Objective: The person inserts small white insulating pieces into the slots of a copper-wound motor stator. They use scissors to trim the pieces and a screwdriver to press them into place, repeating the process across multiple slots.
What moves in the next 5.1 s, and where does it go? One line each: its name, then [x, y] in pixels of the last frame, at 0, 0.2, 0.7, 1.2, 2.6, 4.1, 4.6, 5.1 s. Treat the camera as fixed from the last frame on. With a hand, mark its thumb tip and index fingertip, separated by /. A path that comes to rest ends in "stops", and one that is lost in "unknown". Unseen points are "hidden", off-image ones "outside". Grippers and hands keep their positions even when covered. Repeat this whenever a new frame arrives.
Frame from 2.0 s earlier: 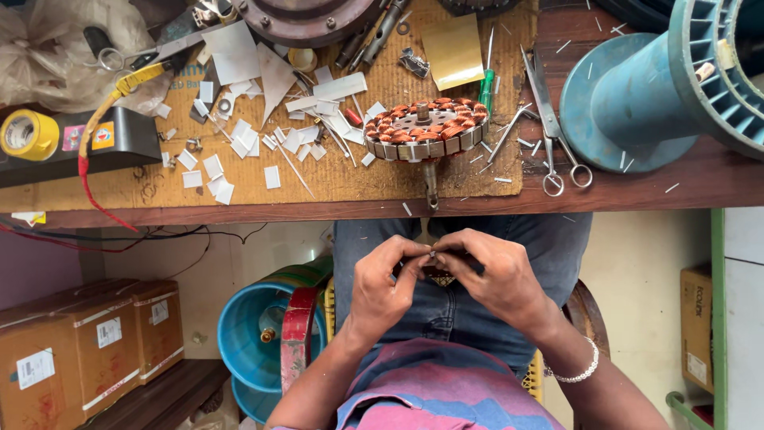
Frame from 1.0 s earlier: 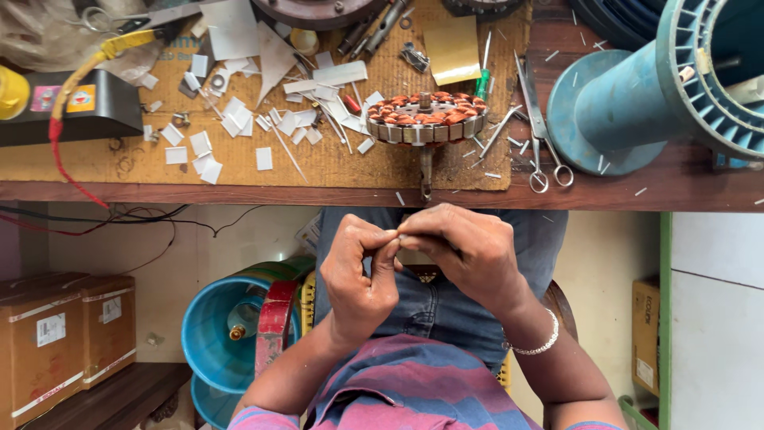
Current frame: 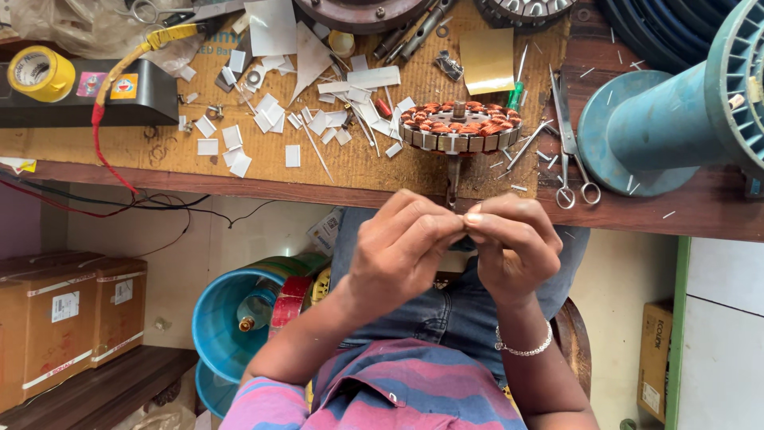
copper-wound motor stator: [460, 127] [460, 127] [460, 127] [460, 127] [460, 127] [480, 130] [479, 132] [490, 134]
small white insulating piece: [464, 220] [443, 226] [430, 254] [424, 258] hidden [500, 162] [499, 161] [510, 157]
left hand: [457, 230]/[458, 221] [432, 237]/[434, 226] [425, 253]/[426, 248] [421, 256]/[413, 255] [448, 246]/[462, 227] [476, 163]/[491, 123] [482, 162]/[487, 122] [503, 159]/[495, 129]
right hand: [471, 222]/[480, 218] [448, 225]/[454, 220] [433, 250]/[437, 246] [427, 261]/[437, 247] [482, 230]/[479, 225] [502, 158]/[509, 165] [499, 161]/[503, 163] [509, 159]/[510, 158]

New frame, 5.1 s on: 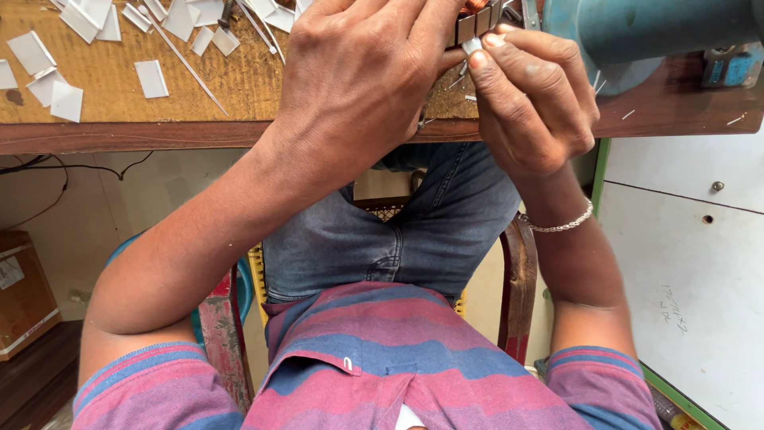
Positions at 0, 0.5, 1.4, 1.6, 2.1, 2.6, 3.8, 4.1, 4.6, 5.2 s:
copper-wound motor stator: [439, 12] [443, 9] outside outside outside outside [405, 18] [415, 17] [422, 13] [435, 13]
small white insulating piece: [472, 47] [476, 43] [468, 21] [473, 9] [559, 13] [487, 13] [459, 71] [460, 71] [460, 57] [470, 55]
left hand: [463, 51]/outside [434, 37]/outside [410, 16]/outside [407, 14]/outside [405, 18]/outside [395, 24]/outside [421, 76]/outside [435, 70]/outside [408, 58]/outside [421, 47]/outside
right hand: [470, 51]/[474, 49] [471, 48]/[475, 44] [467, 27]/[464, 22] [474, 22]/[477, 18] [556, 15]/[589, 15] [484, 14]/[513, 14] [452, 68]/[478, 75] [453, 65]/[473, 76] [454, 60]/[459, 65] [462, 57]/[462, 58]

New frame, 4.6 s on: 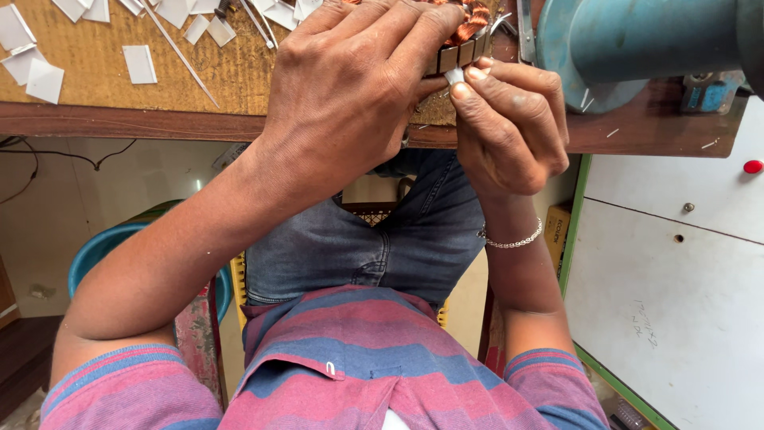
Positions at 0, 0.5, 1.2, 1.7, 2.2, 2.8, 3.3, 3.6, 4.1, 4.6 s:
copper-wound motor stator: [423, 33] [434, 33] [434, 31] [429, 36] [404, 34] [405, 6] outside outside outside outside
small white insulating piece: [455, 76] [465, 74] [463, 72] [449, 73] [436, 75] [437, 64] hidden hidden hidden hidden
left hand: [405, 74]/[438, 15] [418, 65]/[448, 7] [416, 63]/[442, 0] [410, 68]/[442, 17] [428, 84]/outside [445, 60]/outside [443, 59]/[401, 5] [446, 55]/[402, 6] [445, 55]/[406, 2] [441, 41]/outside
right hand: [449, 78]/[454, 83] [456, 76]/[457, 78] [460, 67]/[464, 70] [445, 75]/[448, 77] [430, 87]/[459, 20] [432, 67]/[462, 9] [432, 62]/outside [434, 59]/[457, 6] [433, 55]/[462, 9] [433, 46]/[456, 15]

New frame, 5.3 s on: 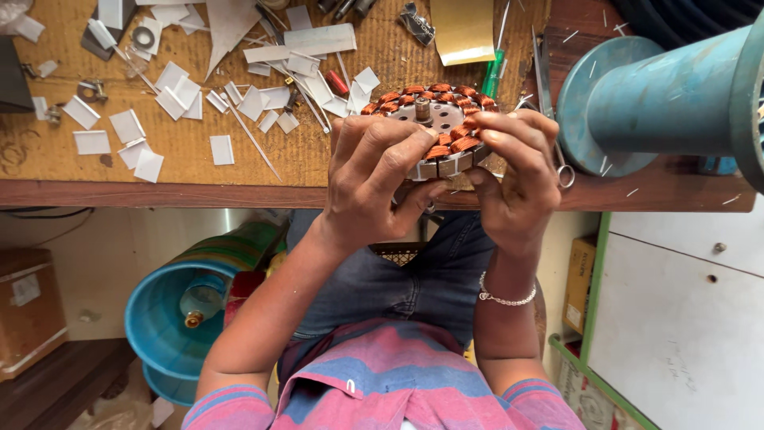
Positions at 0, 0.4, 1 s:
copper-wound motor stator: [427, 130] [445, 135] [438, 166]
left hand: [449, 185]/[431, 135] [435, 184]/[442, 133] [432, 201]/[448, 177]
right hand: [460, 173]/[486, 135] [510, 161]/[519, 144] [510, 108]/[497, 98]

